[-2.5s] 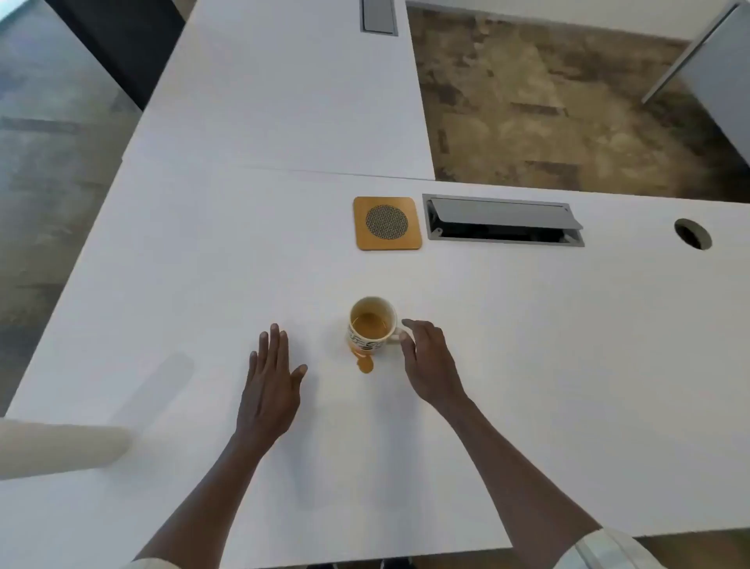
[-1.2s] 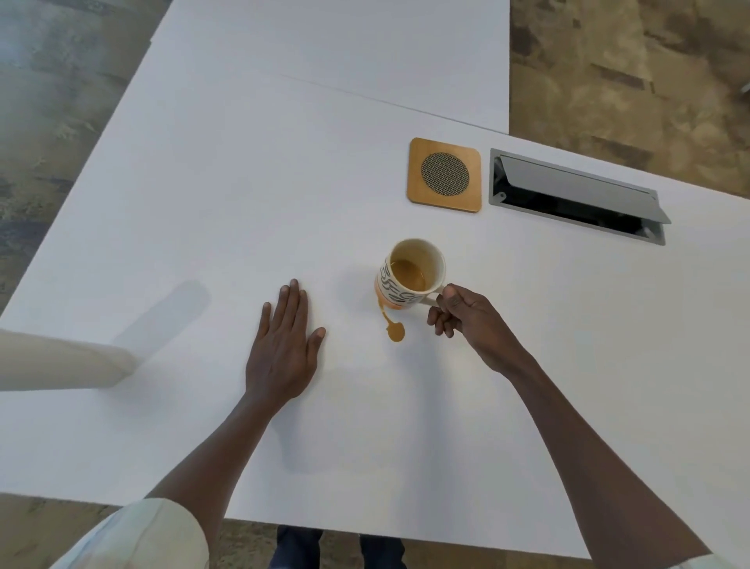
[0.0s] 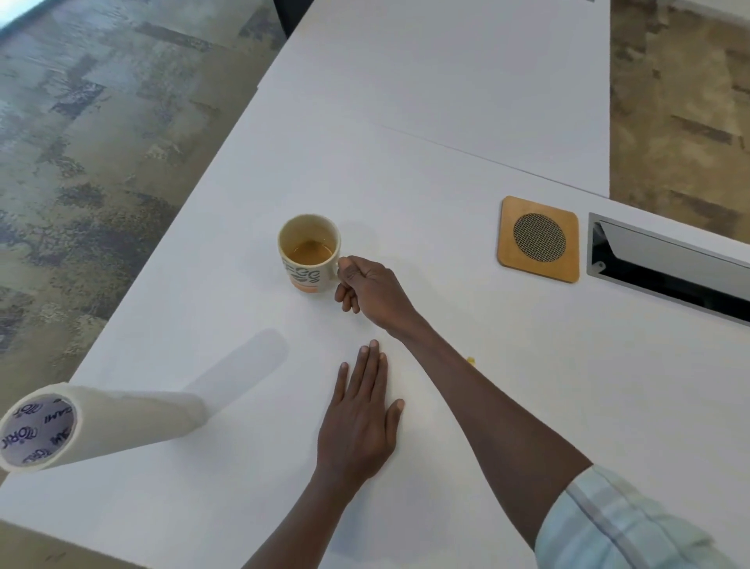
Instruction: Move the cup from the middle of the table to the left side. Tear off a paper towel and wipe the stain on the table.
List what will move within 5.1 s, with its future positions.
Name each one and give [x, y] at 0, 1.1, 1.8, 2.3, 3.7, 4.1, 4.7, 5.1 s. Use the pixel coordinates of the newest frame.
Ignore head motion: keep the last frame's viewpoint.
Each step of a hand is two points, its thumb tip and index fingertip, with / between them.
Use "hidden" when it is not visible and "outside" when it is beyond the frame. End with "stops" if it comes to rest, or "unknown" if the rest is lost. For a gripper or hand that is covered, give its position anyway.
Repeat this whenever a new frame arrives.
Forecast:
white paper towel roll: [103, 424] [103, 424] [103, 424] [118, 420] [133, 418] [139, 425] [137, 420] [137, 417]
white paper towel sheet: hidden hidden hidden hidden [187, 433] [216, 447] [228, 435] [224, 420]
left hand: [393, 397]/[377, 355] [389, 408]/[381, 360] [103, 417]/outside [104, 436]/[40, 385] [100, 460]/[81, 378] [127, 443]/[93, 386] [92, 439]/[106, 370] [92, 424]/[112, 357]
right hand: [341, 260]/[345, 288] [354, 307]/[355, 310] [226, 388]/[233, 387] [126, 406]/[145, 348] [215, 414]/[229, 413] [259, 411]/[273, 412] [279, 390]/[283, 386] [262, 388]/[280, 392]

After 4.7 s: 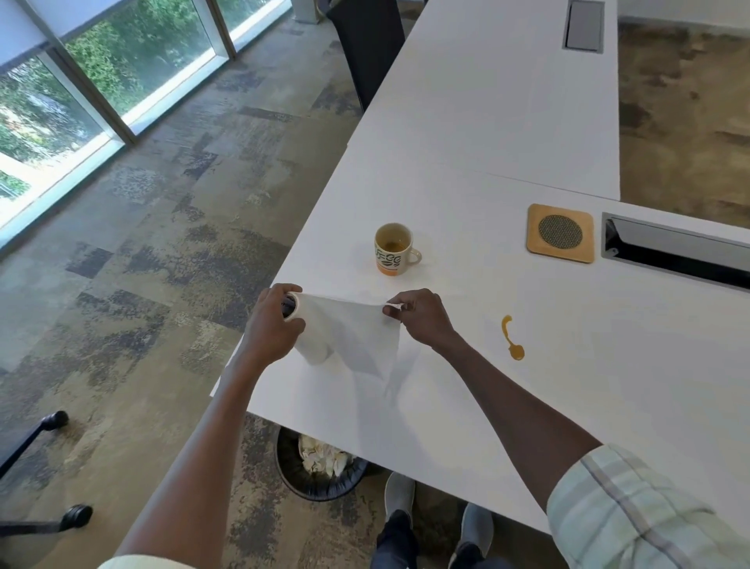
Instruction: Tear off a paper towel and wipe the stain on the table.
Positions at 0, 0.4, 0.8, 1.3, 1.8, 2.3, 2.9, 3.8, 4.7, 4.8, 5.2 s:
white paper towel roll: [305, 330] [304, 328] [308, 328] [308, 326] [302, 317] [307, 316] [298, 311] [297, 309] [312, 330] [311, 330] [303, 328]
white paper towel sheet: [357, 334] [355, 325] [339, 332] [333, 353] [327, 340] [335, 331] [352, 344] [368, 378] [446, 308] [451, 305] [469, 315]
left hand: [295, 326]/[298, 293] [295, 318]/[301, 287] [299, 320]/[306, 287] [306, 325]/[294, 295] [306, 318]/[292, 287] [306, 301]/[292, 276] [290, 291]/[267, 272] [288, 283]/[259, 276] [333, 313]/[290, 282] [336, 312]/[291, 284] [429, 294]/[391, 238]
right hand: [386, 308]/[387, 309] [376, 307]/[386, 311] [317, 297]/[318, 283] [315, 292]/[306, 295] [322, 325]/[324, 318] [337, 310]/[337, 322] [372, 345]/[372, 354] [397, 382]/[397, 373] [463, 329]/[468, 314] [469, 327]/[473, 313] [495, 334]/[493, 317]

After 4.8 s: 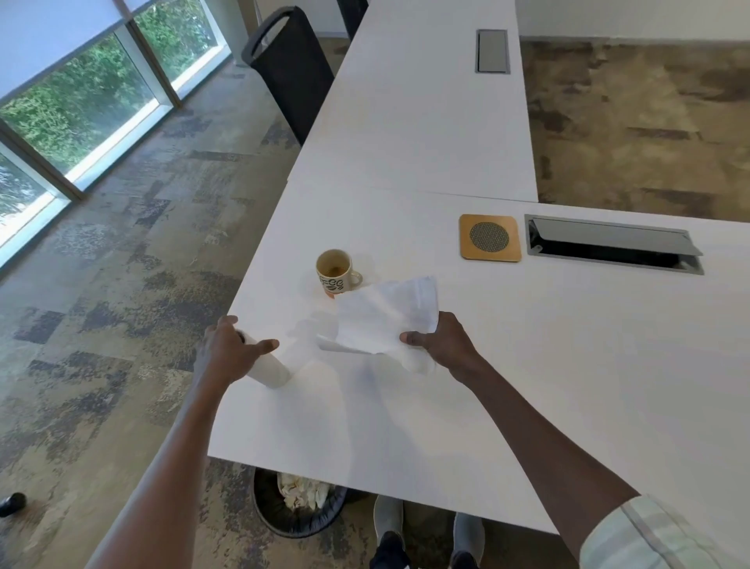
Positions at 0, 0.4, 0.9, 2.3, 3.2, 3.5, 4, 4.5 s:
white paper towel sheet: [384, 319] [397, 326] [434, 334] [459, 370] [454, 336] [454, 335] [451, 337] [446, 336]
left hand: [277, 342]/[233, 321] [355, 313]/[315, 266] [420, 308]/[407, 314] [433, 366]/[414, 369] [431, 323]/[434, 327] [423, 319]/[423, 306] [370, 370]/[358, 357] [369, 371]/[358, 357]
right hand: [402, 337]/[407, 323] [421, 341]/[419, 325] [478, 297]/[473, 282] [489, 379]/[484, 374] [464, 366]/[459, 340] [460, 361]/[457, 329] [443, 346]/[442, 321] [446, 346]/[443, 324]

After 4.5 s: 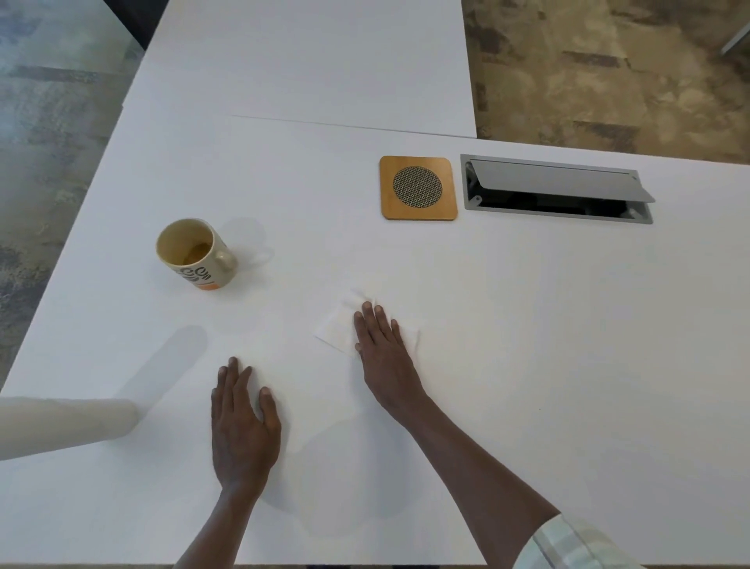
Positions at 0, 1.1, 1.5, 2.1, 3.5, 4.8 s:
white paper towel sheet: [366, 328] [367, 337] [365, 341] [381, 330] [356, 370] [377, 358]
right hand: [365, 343]/[361, 312] [361, 354]/[365, 348] [378, 354]/[376, 327] [370, 349]/[378, 329] [346, 395]/[363, 352] [384, 355]/[375, 347]

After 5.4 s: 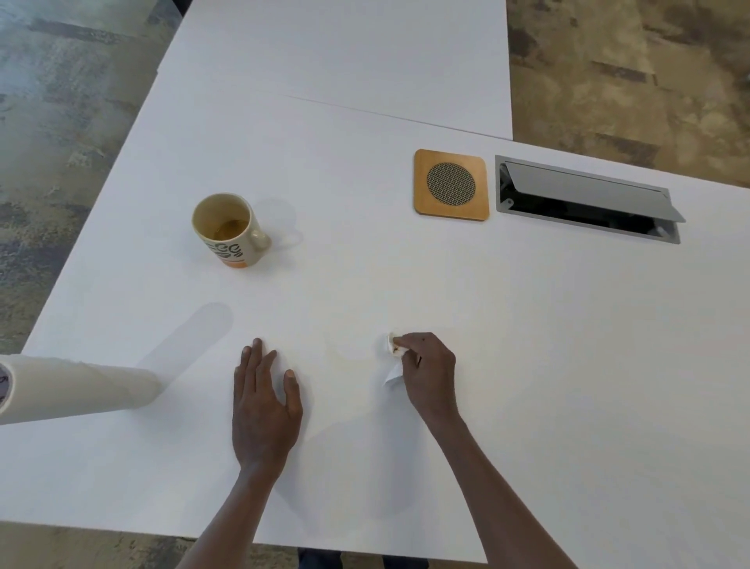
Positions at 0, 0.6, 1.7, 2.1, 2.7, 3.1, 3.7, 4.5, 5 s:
white paper towel sheet: [397, 355] [417, 313] [330, 318] [333, 309] [397, 370] [400, 349] [339, 366] [393, 323] [334, 378]
left hand: [285, 375]/[271, 356] [286, 375]/[269, 355] [274, 375]/[261, 349] [271, 378]/[259, 349] [272, 376]/[259, 349] [272, 375]/[258, 349] [269, 375]/[256, 348] [251, 287]/[241, 287] [253, 226]/[271, 241]
right hand: [417, 355]/[398, 337] [417, 329]/[422, 315] [327, 367]/[328, 325] [331, 357]/[333, 315] [394, 427]/[399, 380] [397, 401]/[401, 359] [360, 413]/[346, 378] [409, 368]/[390, 334] [351, 383]/[333, 367]

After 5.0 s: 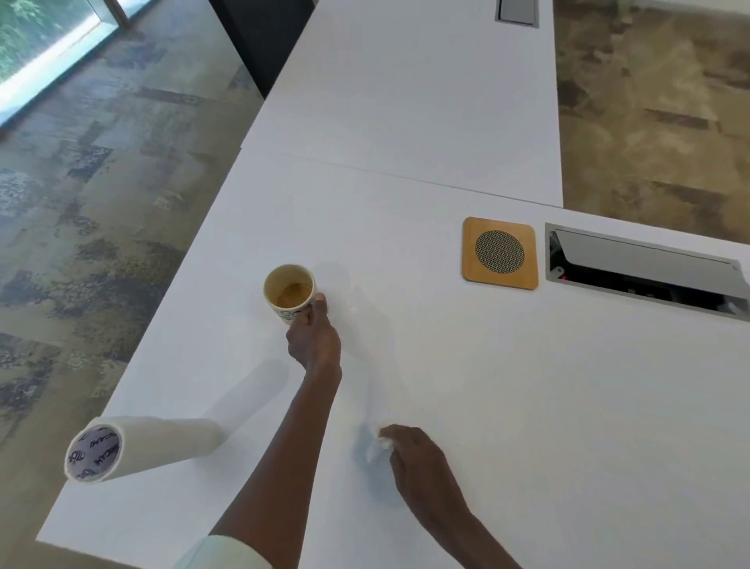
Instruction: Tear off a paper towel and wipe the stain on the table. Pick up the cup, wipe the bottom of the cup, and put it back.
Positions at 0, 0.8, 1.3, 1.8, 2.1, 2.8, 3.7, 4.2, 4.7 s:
cream mug with black lettering: [291, 293] [256, 285] [202, 272] [193, 271] [191, 271] [199, 270] [195, 273] [238, 284] [284, 295]
white paper towel sheet: [380, 446] [362, 356] [312, 306] [296, 290] [288, 319] [264, 334] [257, 324] [344, 320] [342, 297]
left hand: [315, 295]/[330, 309] [275, 308]/[277, 309] [212, 295]/[217, 298] [205, 295]/[214, 300] [204, 296]/[211, 294] [212, 295]/[220, 296] [206, 300]/[214, 300] [243, 315]/[258, 324] [288, 335]/[309, 349]
right hand: [396, 453]/[379, 435] [371, 351]/[370, 346] [330, 302]/[326, 305] [312, 301]/[301, 293] [308, 338]/[295, 324] [288, 351]/[263, 332] [276, 335]/[251, 316] [349, 326]/[340, 311] [319, 317]/[312, 295]

